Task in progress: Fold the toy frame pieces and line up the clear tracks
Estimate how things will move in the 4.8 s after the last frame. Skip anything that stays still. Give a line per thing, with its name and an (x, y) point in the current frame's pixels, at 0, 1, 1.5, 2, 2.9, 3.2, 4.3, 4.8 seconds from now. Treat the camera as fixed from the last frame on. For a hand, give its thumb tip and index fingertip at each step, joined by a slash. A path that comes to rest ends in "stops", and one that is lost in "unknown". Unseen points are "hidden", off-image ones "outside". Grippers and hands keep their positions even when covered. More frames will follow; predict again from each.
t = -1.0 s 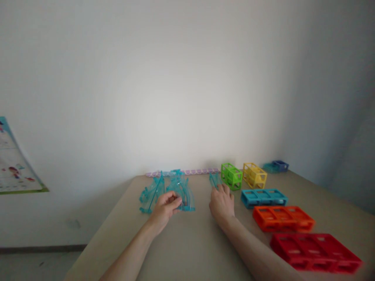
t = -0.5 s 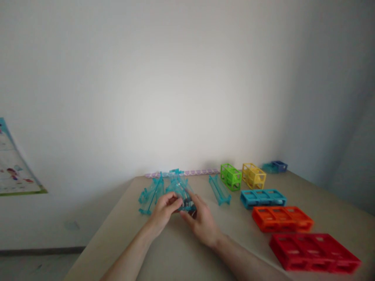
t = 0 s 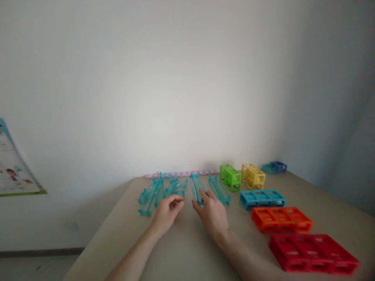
clear blue curved track: hidden (173, 210) (173, 208) (169, 216) (180, 208) (182, 199) stops
clear blue curved track: hidden hidden hidden (169, 196) (165, 185) (155, 181) (176, 197) (179, 202)
left hand: (182, 202)/(184, 200) (165, 196)/(169, 194) (169, 201)/(169, 199) (160, 203)/(164, 197) (159, 190)/(158, 192) (159, 188)/(157, 187) (181, 204)/(181, 206) (179, 197)/(185, 199)
right hand: (196, 199)/(199, 191) (185, 220)/(179, 213) (174, 239)/(166, 216) (170, 239)/(166, 211) (187, 213)/(183, 211) (186, 200)/(188, 200) (183, 205)/(180, 216) (184, 202)/(183, 208)

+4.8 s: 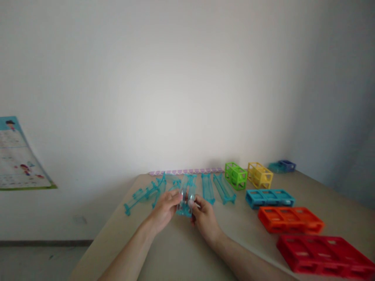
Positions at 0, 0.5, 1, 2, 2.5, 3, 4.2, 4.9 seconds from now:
clear blue curved track: (188, 197) (188, 196) (185, 192) (189, 193) (191, 191) (193, 188) stops
clear blue curved track: (183, 199) (185, 199) (183, 193) (188, 195) (190, 193) stops
clear blue curved track: hidden hidden hidden (175, 187) (174, 189) (174, 186) (179, 199) (178, 193)
left hand: (184, 194)/(190, 196) (183, 193)/(187, 195) (181, 190)/(182, 195) (185, 198)/(184, 189) (169, 196)/(173, 190) (171, 195)/(172, 194) (183, 191)/(182, 187) unknown
right hand: (188, 199)/(187, 206) (188, 198)/(187, 206) (186, 205)/(188, 203) (190, 203)/(190, 206) (192, 200)/(190, 200) (185, 207)/(180, 204) (182, 208)/(186, 219) (188, 207)/(190, 218)

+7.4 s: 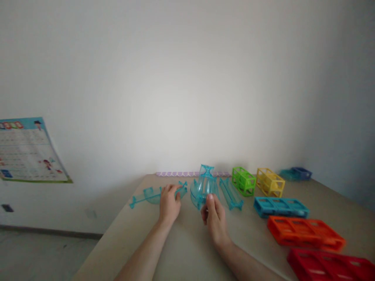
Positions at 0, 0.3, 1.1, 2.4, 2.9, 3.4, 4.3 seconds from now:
clear blue curved track: (206, 187) (199, 190) (194, 195) hidden (241, 230) stops
clear blue curved track: (206, 183) (199, 185) (193, 193) hidden (241, 226) stops
clear blue curved track: hidden hidden hidden (176, 187) (176, 187) (174, 187) (167, 181)
right hand: (208, 196)/(205, 210) (204, 198)/(204, 212) (188, 210)/(193, 210) (181, 257)/(166, 239) (187, 238)/(176, 232) (187, 232)/(177, 231) (182, 234)/(178, 207)

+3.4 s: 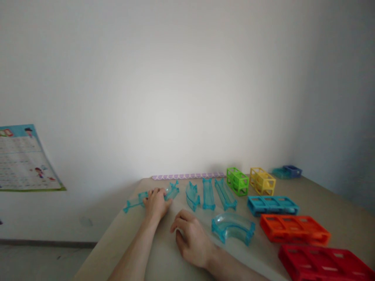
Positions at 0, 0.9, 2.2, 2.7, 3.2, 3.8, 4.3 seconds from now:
clear blue straight track: (169, 194) (172, 203) (183, 217) (181, 210) (173, 217) (183, 204) (177, 220)
clear blue straight track: (135, 205) (135, 205) (135, 205) (148, 201) (147, 203) (165, 206) (170, 219)
clear blue curved track: (169, 190) (160, 184) (141, 194) (148, 219) (139, 232) (134, 230) (146, 262)
left hand: (169, 198)/(166, 196) (158, 187)/(159, 194) (143, 188)/(144, 189) (151, 202)/(150, 195) (153, 203)/(151, 206) (164, 206)/(175, 208) (175, 217)/(164, 234)
right hand: (182, 235)/(171, 235) (177, 237)/(172, 211) (184, 222)/(181, 206) (183, 221)/(187, 195) (177, 226)/(171, 215) (182, 214)/(184, 213) (180, 217)/(176, 212)

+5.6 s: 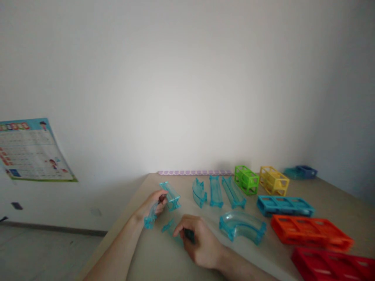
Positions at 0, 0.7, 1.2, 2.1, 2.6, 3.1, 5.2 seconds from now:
clear blue curved track: hidden (158, 212) (151, 203) (172, 205) (177, 210) (174, 223) (161, 198)
clear blue curved track: (175, 232) (173, 229) (185, 206) (192, 227) (193, 208) (178, 223) hidden
purple and white snake puzzle: (196, 173) (196, 173) (196, 173) (196, 173) (196, 173) (196, 173) (197, 163)
right hand: (191, 241)/(175, 239) (190, 241)/(173, 241) (190, 211)/(190, 193) (191, 208)/(192, 217) (190, 210)/(193, 211) (188, 219)/(181, 222) unknown

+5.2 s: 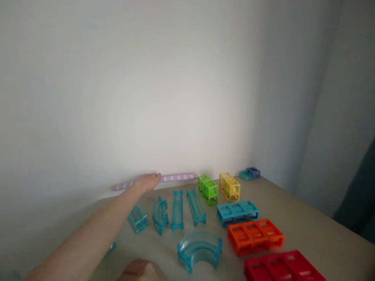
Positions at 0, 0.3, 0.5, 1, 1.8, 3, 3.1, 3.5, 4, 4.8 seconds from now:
purple and white snake puzzle: (157, 180) (144, 142) (115, 186) (140, 216) (215, 212) (211, 217) (211, 212) (207, 209) (210, 224) (209, 240)
left hand: (161, 183)/(159, 180) (133, 155)/(133, 153) (124, 165)/(120, 167) (134, 218)/(142, 226) (158, 235)/(161, 247) (144, 233)/(151, 224) (142, 236)/(151, 225) (142, 240)/(154, 225) (143, 245)/(151, 237) (145, 229)/(152, 221)

